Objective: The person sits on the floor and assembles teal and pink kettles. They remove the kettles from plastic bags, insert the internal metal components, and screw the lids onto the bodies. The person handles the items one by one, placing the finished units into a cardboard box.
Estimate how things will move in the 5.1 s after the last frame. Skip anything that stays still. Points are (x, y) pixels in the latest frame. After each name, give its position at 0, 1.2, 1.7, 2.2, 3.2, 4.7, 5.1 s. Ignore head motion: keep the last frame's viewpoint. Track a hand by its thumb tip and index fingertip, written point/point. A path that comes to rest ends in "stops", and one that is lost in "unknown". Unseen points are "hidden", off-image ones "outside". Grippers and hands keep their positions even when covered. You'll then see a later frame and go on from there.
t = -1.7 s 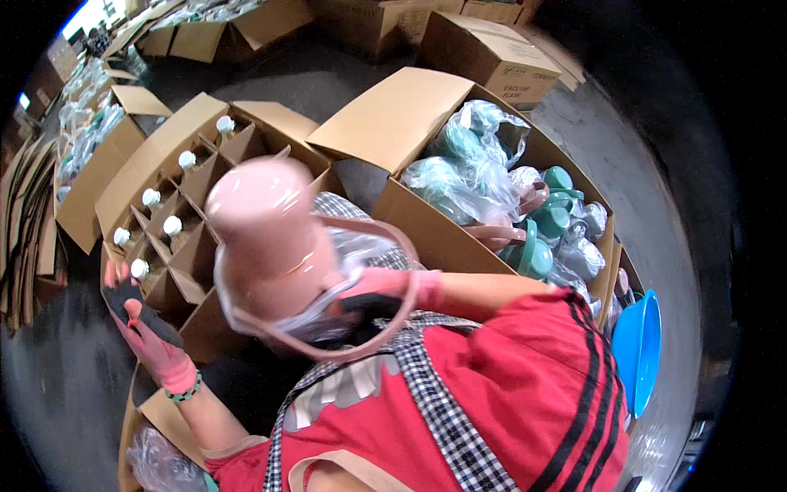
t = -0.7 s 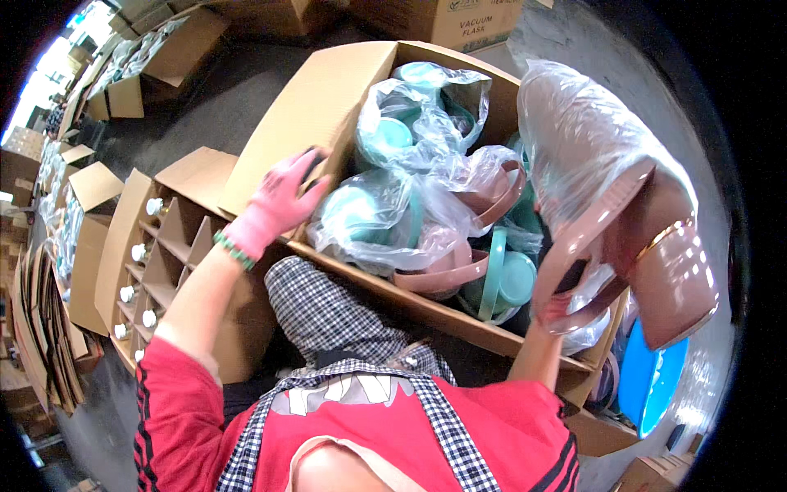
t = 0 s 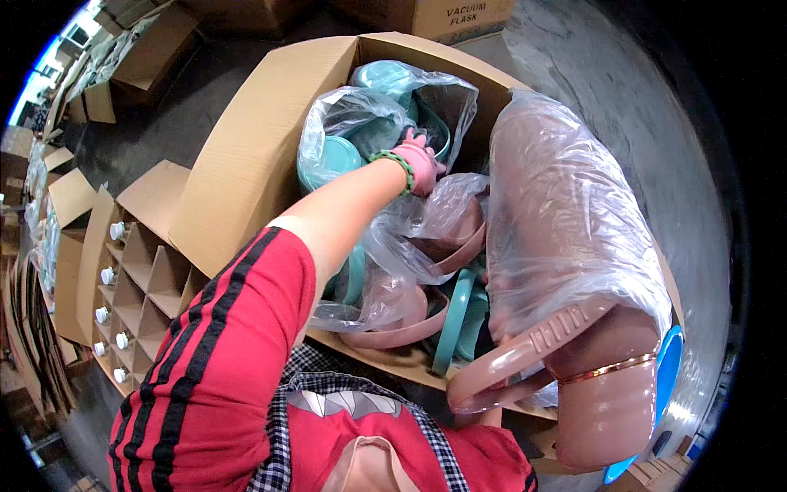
pink kettle in plastic wrap: (580, 271) (461, 152) stops
teal kettle body: (346, 271) (346, 271) (338, 244) (324, 220) (102, 463) (252, 376) (206, 389)
clear plastic bag: (350, 301) (350, 301) (326, 269) (291, 255) outside (213, 453) (179, 480)
teal kettle body: (337, 162) (350, 180) (364, 162) stops
clear plastic bag: (344, 129) (306, 136) (365, 149) stops
left hand: (423, 190)/(436, 166) (368, 137)/(349, 102) (254, 366)/(237, 331) (239, 402)/(218, 383) (160, 483)/(122, 466) (161, 413)/(167, 383) (169, 436)/(149, 435)
right hand: (506, 334)/(492, 318) (428, 153)/(413, 155) (363, 271)/(384, 218) (311, 264)/(323, 216) unknown

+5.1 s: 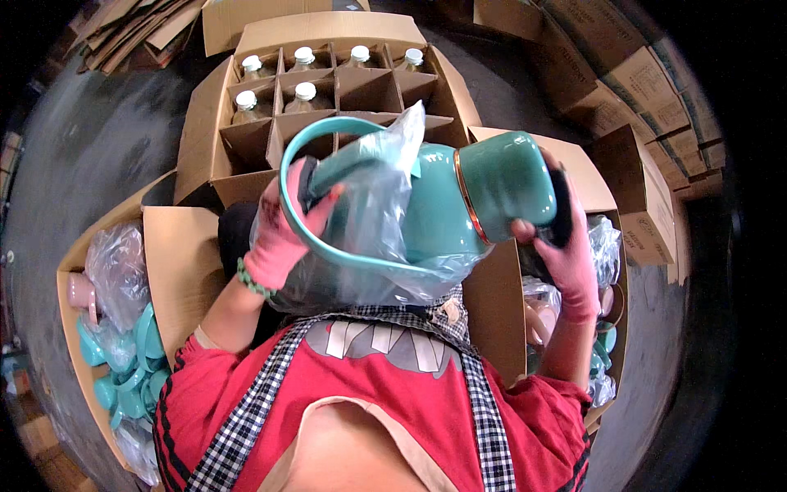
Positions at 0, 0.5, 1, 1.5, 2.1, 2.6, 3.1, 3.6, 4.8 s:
teal kettle body: (406, 215) (384, 241) (343, 80) (333, 195) (328, 198) (332, 198) (323, 180) (325, 194) (330, 199)
clear plastic bag: (350, 240) (317, 247) (291, 180) (299, 275) stops
round teal screw cap: hidden hidden (223, 21) (312, 125) (310, 131) (310, 129) (309, 120) (306, 108) (202, 116)
left hand: (340, 195)/(315, 165) (299, 247)/(291, 216) (311, 257)/(305, 241) (283, 287)/(292, 277) (266, 119)/(276, 119) (299, 135)/(276, 115) (330, 137)/(303, 114) (304, 143)/(266, 101) (199, 132)/(202, 131)
right hand: (518, 225)/(543, 158) (395, 221)/(380, 177) (475, 137)/(473, 90) (345, 293)/(347, 260) (383, 107)/(372, 105) (370, 104)/(360, 98) (374, 91)/(355, 101) (373, 72)/(347, 76) (302, 62)/(315, 62)

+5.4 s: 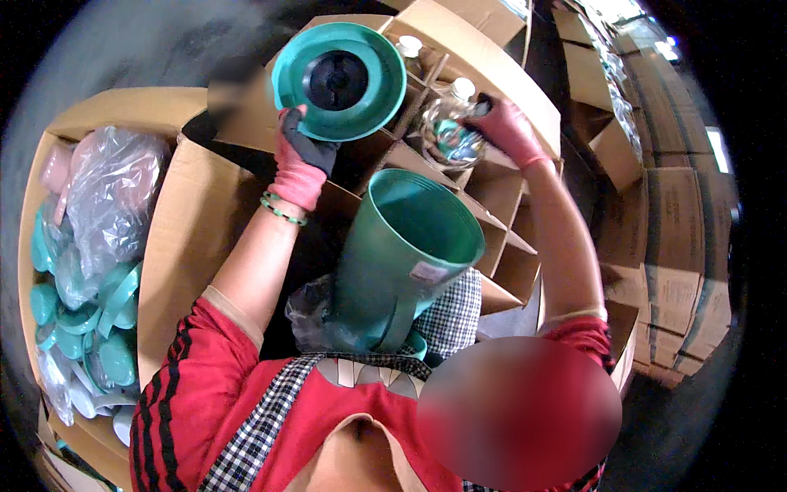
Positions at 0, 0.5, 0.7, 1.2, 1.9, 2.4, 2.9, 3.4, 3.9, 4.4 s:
round teal screw cap: (337, 81) (291, 110) (262, 79) (317, 197) (332, 204) (440, 183) (443, 193) stops
silver vacuum flask liner: (450, 130) (548, 119) (474, 99) (456, 191) (437, 231) hidden hidden hidden hidden hidden
left hand: (301, 105)/(310, 94) (415, 105)/(426, 110) (382, 40)/(400, 46) (368, 173)/(379, 181) (377, 163)/(394, 151) (413, 206)/(409, 137) (402, 189)/(409, 156) (417, 133)/(425, 139) (424, 175)/(415, 163) (443, 190)/(426, 156)
right hand: (465, 121)/(480, 105) (599, 222)/(585, 202) (516, 202)/(514, 165) (473, 204)/(489, 155) (454, 214)/(450, 199) (504, 196)/(485, 168) (494, 211)/(472, 194) (532, 199)/(503, 182) (511, 185)/(470, 175) (502, 192)/(474, 173)

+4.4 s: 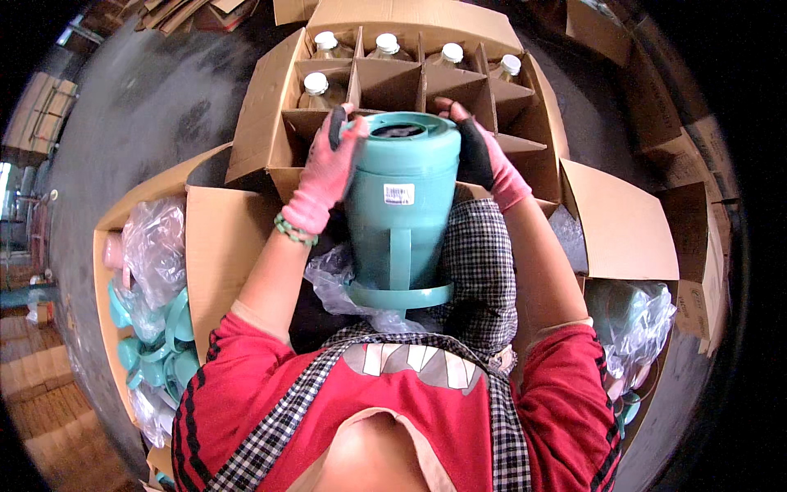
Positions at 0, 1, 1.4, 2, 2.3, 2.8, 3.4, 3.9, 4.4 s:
teal kettle body: (400, 213) (404, 219) (410, 218) (396, 223) (395, 226) (396, 223) (404, 235) (402, 240) (406, 245)
round teal screw cap: (400, 133) (408, 137) (417, 139) (397, 144) (399, 147) (400, 143) (419, 150) (415, 155) (422, 157)
left hand: (372, 128)/(359, 113) (353, 113)/(365, 117) (366, 120)/(378, 121) (355, 117)/(377, 119) (354, 117)/(372, 118) (362, 125)/(367, 126) (447, 158)/(420, 154) (440, 163)/(414, 153) (456, 172)/(429, 167)
right hand: (457, 106)/(432, 106) (452, 114)/(431, 117) (452, 113)/(431, 118) (446, 124)/(435, 133) (452, 119)/(431, 127) (456, 117)/(440, 125) (443, 113)/(420, 119) (442, 118)/(419, 123) (435, 120)/(415, 122)

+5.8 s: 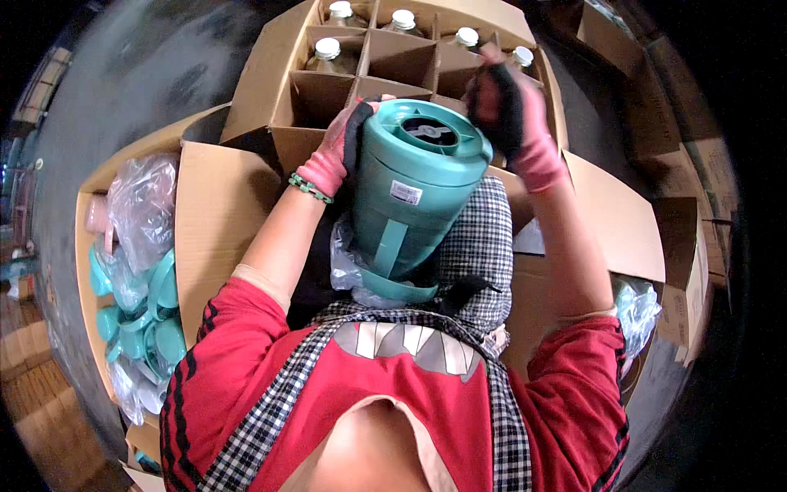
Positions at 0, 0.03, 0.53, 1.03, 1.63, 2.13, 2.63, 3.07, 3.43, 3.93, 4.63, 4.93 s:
teal kettle body: (411, 207) (409, 204) (412, 201) (414, 212) (395, 202) (412, 207) (414, 210) (410, 202) (424, 202) (476, 198) (413, 232) (413, 232)
clear plastic bag: (347, 261) (347, 261) (347, 261) (347, 261) (347, 261) (347, 261) (347, 261) (347, 261) (347, 261) (326, 236) (209, 97) (345, 211)
round teal screw cap: (428, 134) (426, 133) (432, 136) (447, 137) (410, 128) (436, 141) (447, 154) (448, 149) (451, 141) (561, 139) (451, 134) (451, 134)
left hand: (370, 103)/(396, 103) (367, 103)/(393, 102) (377, 104)/(393, 107) (455, 144)/(439, 132) (349, 87)/(357, 85) (397, 102)/(420, 102) (408, 114)/(431, 115) (408, 107)/(423, 117) (392, 99)/(417, 105) (273, 213)/(276, 203) (366, 224)/(362, 202) (365, 278)/(355, 181)
right hand: (496, 54)/(493, 73) (503, 46)/(498, 59) (516, 33)/(515, 57) (485, 129)/(466, 126) (470, 138)/(464, 131) (481, 139)/(477, 123) (440, 128)/(457, 153) (435, 144)/(455, 142) (440, 248)/(439, 258) (492, 239)/(481, 244) (451, 234)/(468, 177) (490, 157)/(485, 129)

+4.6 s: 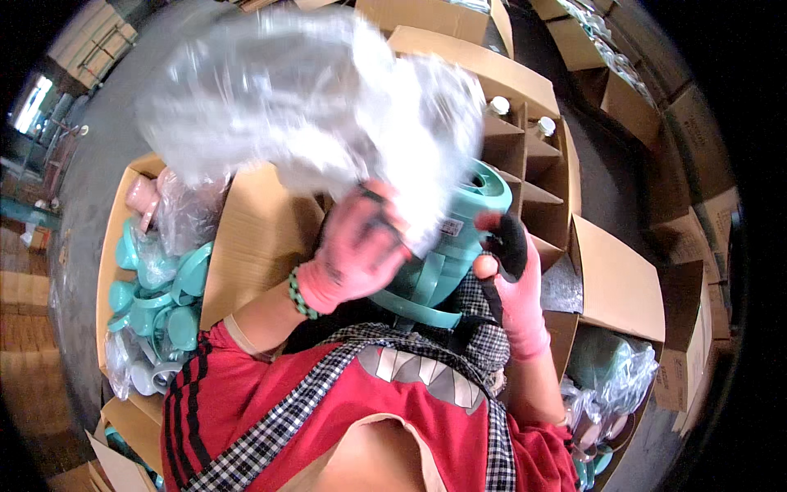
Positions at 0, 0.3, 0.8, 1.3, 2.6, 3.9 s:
teal kettle body: (440, 252) (440, 252) (440, 252) (426, 244) (473, 172) (626, 380)
clear plastic bag: (320, 111) (401, 211) (389, 166) (393, 114) (584, 213) (633, 440)
round teal screw cap: (477, 184) (477, 184) (477, 184) (444, 179) hidden hidden
left hand: (401, 245)/(403, 223) (395, 284)/(400, 208) (329, 99)/(331, 77) (387, 165)/(389, 152) (359, 199)/(372, 195) (650, 376)/(660, 359)
right hand: (468, 259)/(487, 219) (504, 199)/(504, 182) (460, 275)/(448, 225) (482, 209)/(479, 198) (580, 212)/(592, 190) (599, 388)/(607, 379)

